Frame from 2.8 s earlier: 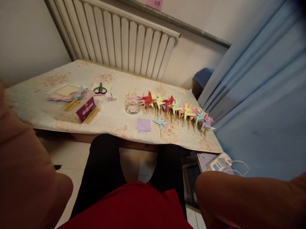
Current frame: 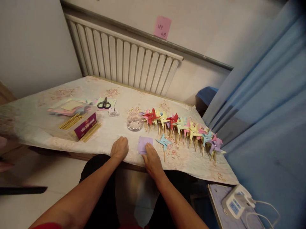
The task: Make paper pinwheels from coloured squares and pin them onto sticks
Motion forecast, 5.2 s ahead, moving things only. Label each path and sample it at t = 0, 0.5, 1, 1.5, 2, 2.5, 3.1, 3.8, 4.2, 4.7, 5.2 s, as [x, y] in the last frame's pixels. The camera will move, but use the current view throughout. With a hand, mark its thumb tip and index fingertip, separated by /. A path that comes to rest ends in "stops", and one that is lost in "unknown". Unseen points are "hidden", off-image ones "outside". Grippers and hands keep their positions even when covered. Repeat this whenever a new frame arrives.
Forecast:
right hand: [144, 154]/[144, 146] [135, 156]/[140, 143] [133, 159]/[138, 146] [137, 154]/[141, 143] [133, 154]/[138, 142] [131, 162]/[135, 148] [152, 157]/[149, 157] [165, 157]/[166, 158] [165, 156]/[165, 157] [167, 156]/[166, 156] [168, 157]/[166, 157]

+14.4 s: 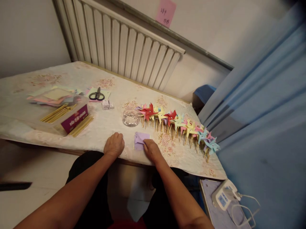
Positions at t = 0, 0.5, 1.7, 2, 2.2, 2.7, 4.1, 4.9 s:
purple paper square: [141, 140] [141, 140] [155, 145] [154, 156] [153, 163] [151, 169] [151, 173] [151, 172]
left hand: [122, 139]/[121, 139] [122, 139]/[121, 140] [126, 140]/[127, 142] [146, 149]/[145, 145] [148, 153]/[146, 153] [148, 157]/[143, 161] [150, 160]/[143, 164] [152, 159]/[145, 163]
right hand: [144, 145]/[142, 143] [147, 142]/[144, 143] [162, 148]/[165, 152] [162, 159]/[165, 162] [162, 166]/[165, 169] [160, 171]/[162, 174] [157, 168]/[154, 163] [158, 165]/[155, 161]

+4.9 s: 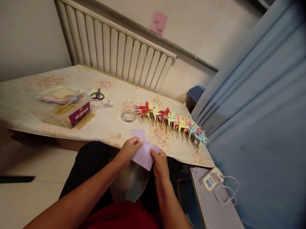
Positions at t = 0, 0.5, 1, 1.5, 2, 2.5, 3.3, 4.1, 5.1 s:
purple paper square: [145, 155] [144, 156] [145, 157] [144, 157] [144, 156] [147, 157] [147, 157] [147, 150] [145, 123]
left hand: [145, 142]/[140, 147] [144, 142]/[139, 147] [147, 151]/[144, 150] [146, 153]/[147, 153] [146, 153]/[146, 152] [148, 154]/[147, 151] [148, 156]/[148, 152] [147, 148]/[146, 147] [146, 124]/[145, 125]
right hand: [151, 149]/[149, 147] [149, 150]/[147, 148] [149, 150]/[148, 149] [148, 151]/[147, 149] [148, 151]/[146, 150] [150, 152]/[148, 151] [149, 152]/[148, 152] [151, 143]/[151, 146] [150, 118]/[151, 123]

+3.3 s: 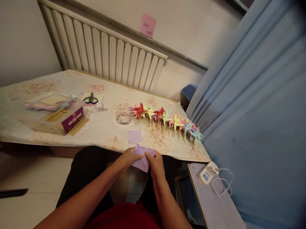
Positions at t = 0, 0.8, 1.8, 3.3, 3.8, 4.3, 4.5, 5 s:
purple paper square: [143, 157] [144, 150] [140, 125] [139, 120] [138, 119] [138, 118] [137, 118] [133, 115]
left hand: [144, 156]/[144, 152] [143, 148]/[143, 148] [141, 125]/[141, 126] [138, 118]/[139, 120] [137, 120]/[138, 120] [136, 118]/[138, 117] [136, 118]/[138, 118] [133, 115]/[134, 113]
right hand: [146, 152]/[145, 153] [147, 143]/[147, 147] [145, 119]/[147, 124] [144, 118]/[145, 122] [144, 118]/[144, 120] [142, 119]/[142, 120] [141, 119]/[142, 119] [141, 120]/[140, 118]

